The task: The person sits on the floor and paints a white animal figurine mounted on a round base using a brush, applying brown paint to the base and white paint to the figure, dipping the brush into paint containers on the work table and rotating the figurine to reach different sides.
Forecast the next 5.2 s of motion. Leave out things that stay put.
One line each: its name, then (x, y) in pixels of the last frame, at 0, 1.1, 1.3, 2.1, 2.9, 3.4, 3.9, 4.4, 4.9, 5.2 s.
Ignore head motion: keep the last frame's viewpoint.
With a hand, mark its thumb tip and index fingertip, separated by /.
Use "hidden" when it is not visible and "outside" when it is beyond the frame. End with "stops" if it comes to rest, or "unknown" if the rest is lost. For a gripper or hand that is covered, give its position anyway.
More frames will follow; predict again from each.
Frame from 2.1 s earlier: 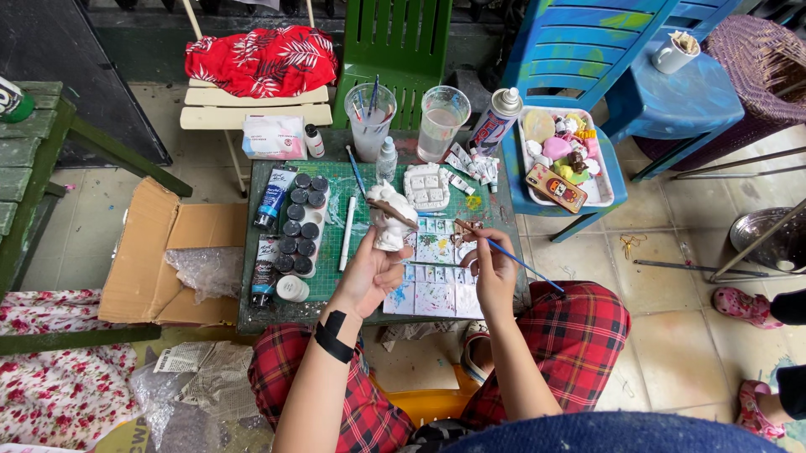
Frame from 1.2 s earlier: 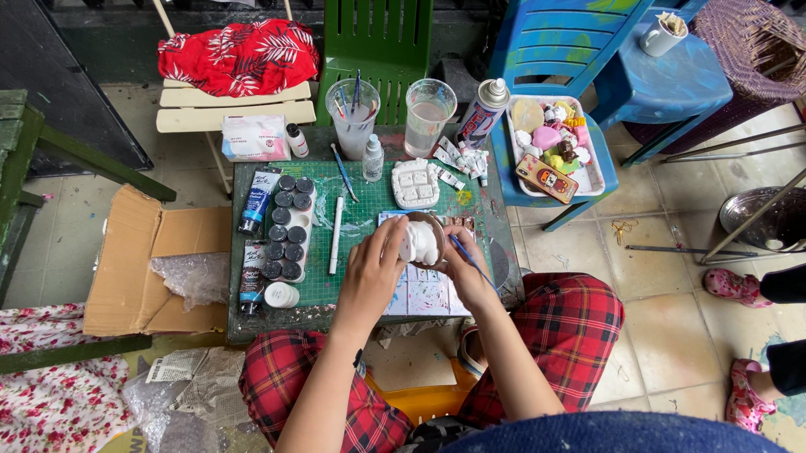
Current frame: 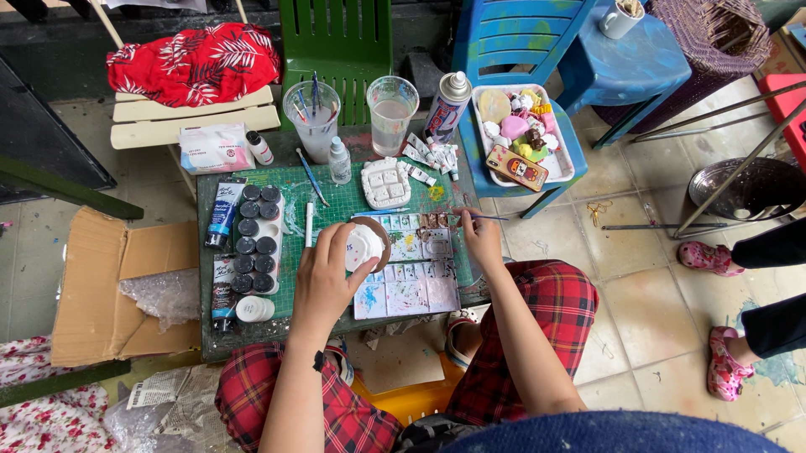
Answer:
long blue-handled paintbrush: (480, 216) (453, 255) (448, 264) (435, 278) (449, 270) (484, 251) (469, 265) (464, 270) (467, 269) (475, 271)
left hand: (374, 261)/(349, 227) (375, 257)/(356, 224) (377, 258)/(356, 225) (372, 264)/(352, 232) (374, 274)/(363, 241) (377, 276)/(364, 246) (393, 282)/(399, 267) (389, 279)/(397, 265) (385, 276)/(395, 261) (391, 277)/(402, 265)
right hand: (460, 208)/(455, 204) (420, 244)/(416, 240) (416, 254)/(414, 251) (407, 271)/(406, 269) (417, 261)/(415, 257) (452, 245)/(450, 240) (424, 252)/(423, 248) (422, 255)/(422, 252) (429, 255)/(428, 252) (434, 254)/(435, 253)

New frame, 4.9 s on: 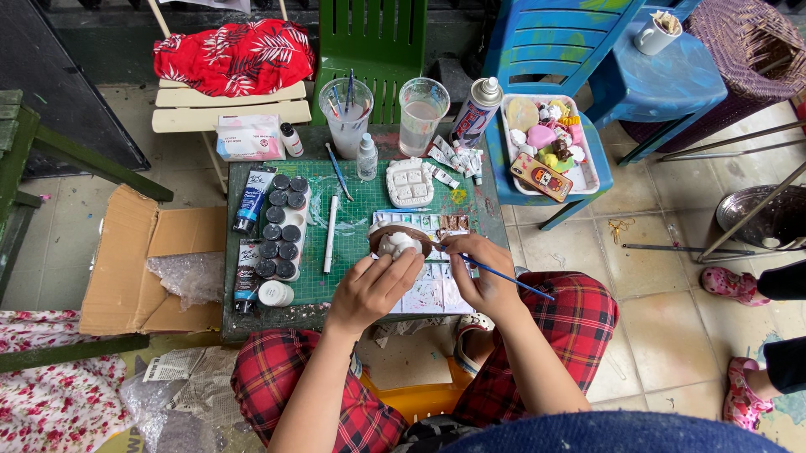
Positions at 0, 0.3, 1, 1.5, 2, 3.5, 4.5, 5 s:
white animal figurine on round brown base: (401, 244) (404, 246) (403, 244) (402, 243) (405, 246) (403, 244) (384, 236) (376, 234)
long blue-handled paintbrush: (491, 271) (499, 273) (498, 268) (499, 269) (493, 266) (491, 257) (481, 254) (483, 263)
left hand: (408, 271)/(420, 257) (414, 273)/(426, 262) (410, 271)/(424, 259) (410, 270)/(424, 257) (413, 272)/(426, 262) (407, 270)/(421, 257) (396, 264)/(386, 239) (389, 251)/(368, 229)

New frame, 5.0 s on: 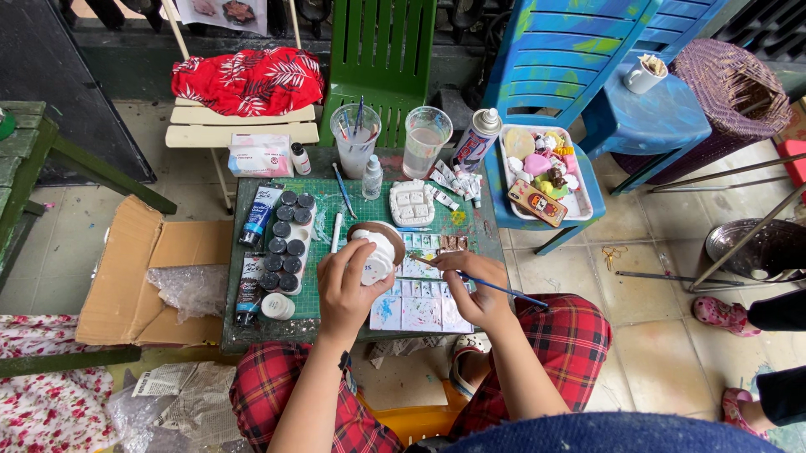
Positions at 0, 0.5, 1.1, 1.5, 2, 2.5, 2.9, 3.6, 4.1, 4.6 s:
white animal figurine on round brown base: (377, 249) (369, 242) (362, 240) (351, 256) (353, 276) (360, 279) (365, 278) (392, 260) (404, 258) (397, 252)
long blue-handled paintbrush: (479, 281) (512, 267) (517, 269) (495, 268) (455, 270) (459, 263) (455, 267) (534, 259) (473, 294) (459, 279)
left hand: (388, 266)/(370, 244) (333, 239)/(353, 237) (334, 235)/(363, 222) (342, 242)/(376, 248) (388, 283)/(381, 269) (386, 282)/(383, 274) (387, 277)/(388, 274) (361, 237)/(387, 243) (385, 248)/(382, 235) (360, 238)/(386, 253)
right hand: (451, 269)/(445, 268) (496, 259)/(490, 256) (500, 259)/(496, 253) (479, 263)/(475, 266) (432, 274)/(432, 276) (431, 269)/(432, 270) (439, 267)/(441, 268) (517, 251)/(507, 247) (452, 271)/(458, 273) (427, 274)/(447, 273)

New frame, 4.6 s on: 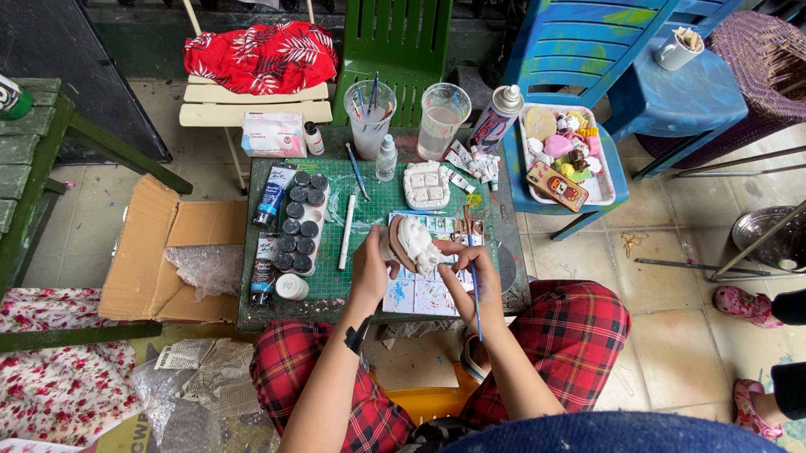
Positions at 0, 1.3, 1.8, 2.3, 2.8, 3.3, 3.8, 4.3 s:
white animal figurine on round brown base: (411, 244) (384, 236) (365, 229) (366, 230) (374, 232) (406, 241) (404, 258) (397, 254)
long blue-handled paintbrush: (474, 273) (510, 227) (493, 235) (497, 235) (503, 236) (522, 228) (508, 222) (498, 194)
left hand: (374, 228)/(400, 244) (347, 232)/(359, 217) (343, 229)/(354, 215) (342, 231)/(352, 215) (341, 228)/(351, 215) (371, 231)/(380, 220) (372, 233)/(395, 229) (384, 232)/(398, 224)
right hand: (441, 267)/(461, 267) (496, 215)/(504, 216) (483, 230)/(489, 229) (491, 229)/(498, 227) (494, 230)/(501, 229) (532, 222)/(526, 224) (497, 220)/(494, 220) (471, 204)/(465, 207)

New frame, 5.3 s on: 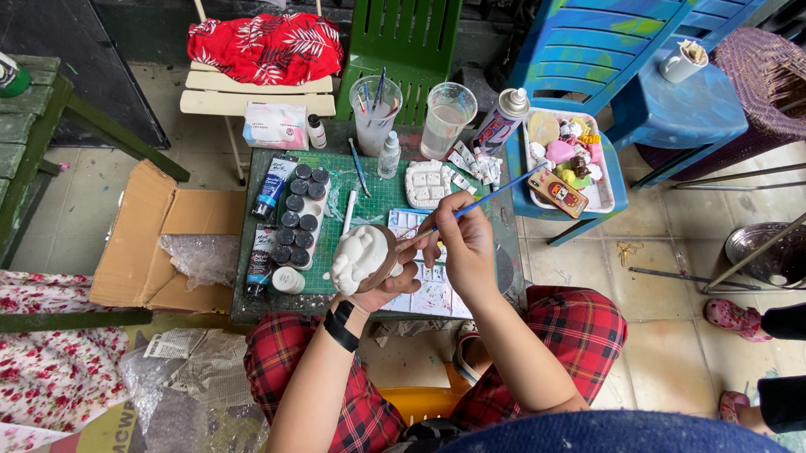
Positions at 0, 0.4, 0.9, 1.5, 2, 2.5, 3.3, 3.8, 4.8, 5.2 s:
white animal figurine on round brown base: (364, 259) (372, 262) (372, 264) (377, 266) (390, 273) (397, 279) (406, 286) (409, 285) (382, 250) (349, 227)
long blue-handled paintbrush: (471, 206) (456, 212) (473, 209) (490, 235) (499, 245) (506, 248) (514, 262) (517, 277) (500, 152) (456, 87)
left hand: (377, 233)/(410, 248) (374, 234)/(405, 259) (375, 235)/(423, 248) (390, 242)/(404, 256) (398, 245)/(414, 257) (403, 252)/(421, 261) (406, 258)/(427, 265) (407, 258)/(431, 262) (366, 227)/(393, 221) (339, 215)/(360, 207)
right hand: (444, 213)/(442, 218) (423, 225)/(422, 230) (438, 221)/(438, 224) (449, 246)/(453, 239) (446, 253)/(457, 248) (462, 259)/(472, 253) (459, 275)/(469, 271) (457, 281)/(469, 278) (481, 137)/(482, 136) (443, 81)/(457, 79)

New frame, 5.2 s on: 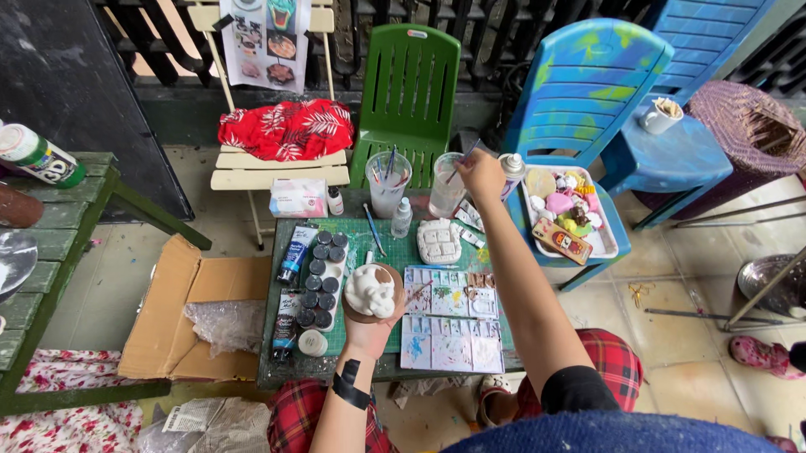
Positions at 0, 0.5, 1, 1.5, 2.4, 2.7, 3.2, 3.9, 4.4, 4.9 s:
white animal figurine on round brown base: (374, 293) (373, 306) (370, 309) (379, 310) (427, 342) (428, 342) (431, 341) (437, 347) (435, 351) (432, 351)
long blue-handled paintbrush: (461, 164) (535, 285) (523, 305) (518, 306) (538, 342) (530, 340) (535, 346) (536, 354) (538, 344) (534, 363)
left hand: (365, 283)/(384, 274) (354, 298)/(372, 284) (347, 303)/(366, 286) (357, 299)/(383, 290) (437, 336)/(443, 315) (444, 339)/(447, 321) (449, 346)/(450, 324) (447, 342)/(453, 331) (446, 331)/(452, 332) (449, 345)/(451, 335)
right hand: (449, 159)/(461, 156) (521, 275)/(525, 279) (506, 296)/(514, 297) (502, 298)/(511, 298) (512, 344)/(511, 340) (503, 343)/(502, 340) (498, 346)/(500, 345) (496, 346)/(499, 344) (505, 342)/(506, 340) (492, 354)/(496, 354)

